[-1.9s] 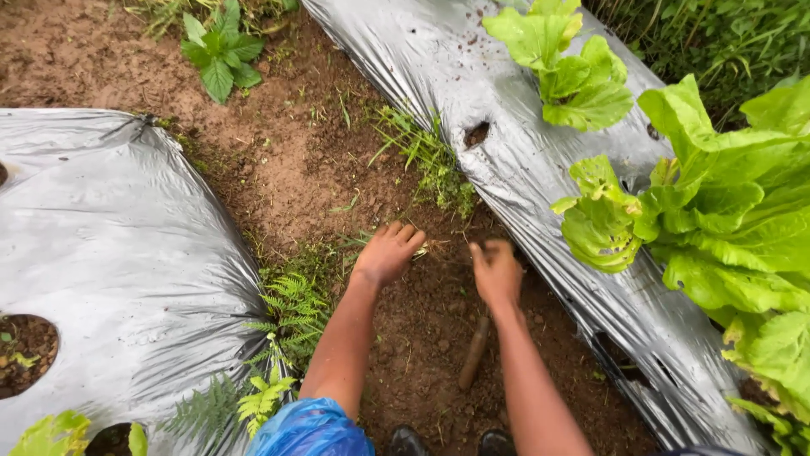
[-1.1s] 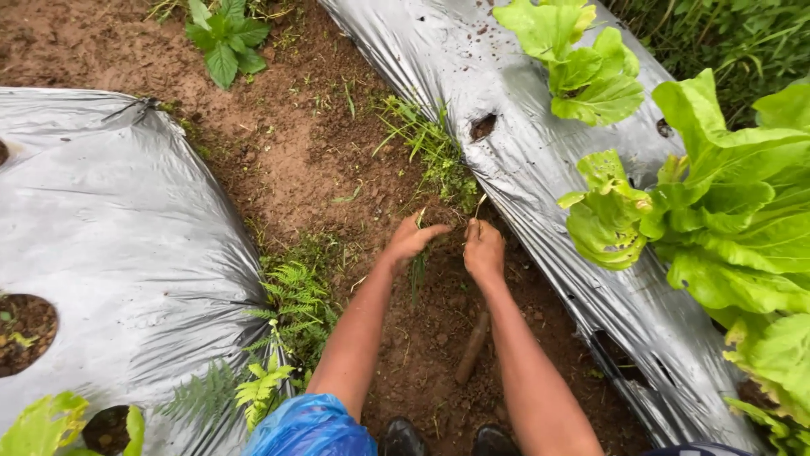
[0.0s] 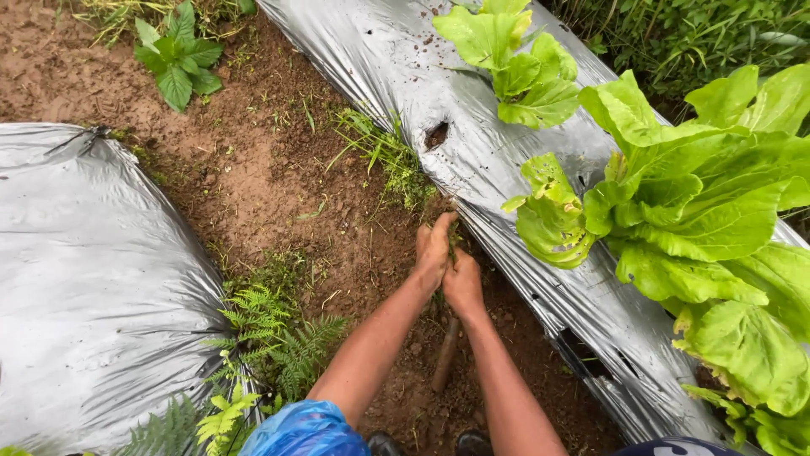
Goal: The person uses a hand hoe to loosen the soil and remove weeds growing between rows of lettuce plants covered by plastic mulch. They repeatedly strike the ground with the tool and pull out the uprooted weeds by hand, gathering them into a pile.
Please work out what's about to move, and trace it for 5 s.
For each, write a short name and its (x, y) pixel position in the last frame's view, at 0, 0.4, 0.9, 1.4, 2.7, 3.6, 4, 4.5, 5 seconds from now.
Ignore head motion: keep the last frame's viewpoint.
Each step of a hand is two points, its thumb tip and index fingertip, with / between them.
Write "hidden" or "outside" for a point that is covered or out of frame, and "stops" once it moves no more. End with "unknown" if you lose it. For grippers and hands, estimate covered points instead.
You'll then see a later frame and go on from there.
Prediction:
bunch of pulled grassy weeds: (448, 247) (398, 242) (347, 233) (435, 250) (374, 255) (373, 258) (379, 258) (378, 264) (377, 270)
left hand: (461, 213)/(447, 224) (412, 251)/(404, 252) (354, 223)/(345, 228) (373, 246)/(364, 240) (393, 229)/(375, 225) (380, 219)/(374, 221) (376, 214)/(387, 224) (371, 217)/(374, 231) (375, 219)/(382, 236)
right hand: (442, 258)/(431, 269) (411, 295)/(406, 299) (431, 243)/(432, 250) (432, 259)/(418, 265) (452, 228)/(447, 226) (437, 216)/(430, 236) (429, 195)/(421, 217) (429, 220)/(422, 233) (439, 209)/(434, 213)

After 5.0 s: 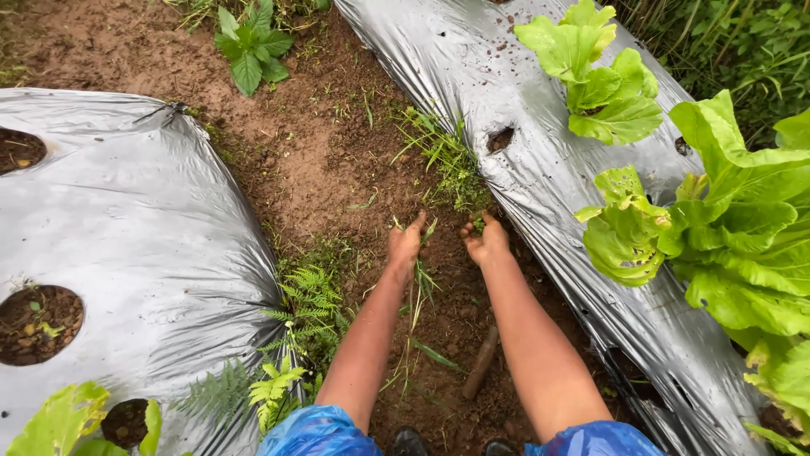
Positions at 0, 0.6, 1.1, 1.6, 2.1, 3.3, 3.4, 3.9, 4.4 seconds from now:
left hand: (423, 216)/(427, 234) (428, 218)/(430, 236) (424, 219)/(426, 238) (429, 219)/(430, 238) (437, 224)/(431, 229) (419, 228)/(417, 230) (417, 228)/(416, 230) (422, 228)/(421, 230) (427, 230)/(424, 231)
right hand: (484, 214)/(479, 217) (477, 217)/(469, 213) (484, 202)/(482, 203) (467, 240)/(461, 251) (425, 249)/(437, 236) (458, 213)/(449, 221) (461, 214)/(451, 221) (468, 190)/(459, 198) (482, 178)/(466, 185)

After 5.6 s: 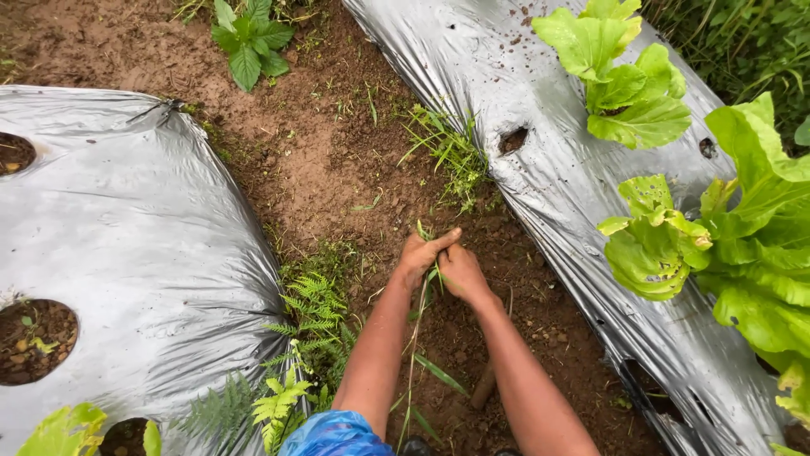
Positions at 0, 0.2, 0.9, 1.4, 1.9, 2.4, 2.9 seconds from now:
left hand: (460, 235)/(452, 233) (437, 232)/(419, 234) (438, 241)/(429, 239) (433, 239)/(423, 239) (427, 240)/(414, 241) (435, 241)/(417, 240) (432, 237)/(397, 238)
right hand: (441, 254)/(438, 258) (473, 216)/(461, 226) (465, 225)/(459, 232) (442, 250)/(442, 247) (473, 201)/(468, 203) (468, 200)/(462, 199) (465, 194)/(466, 190)

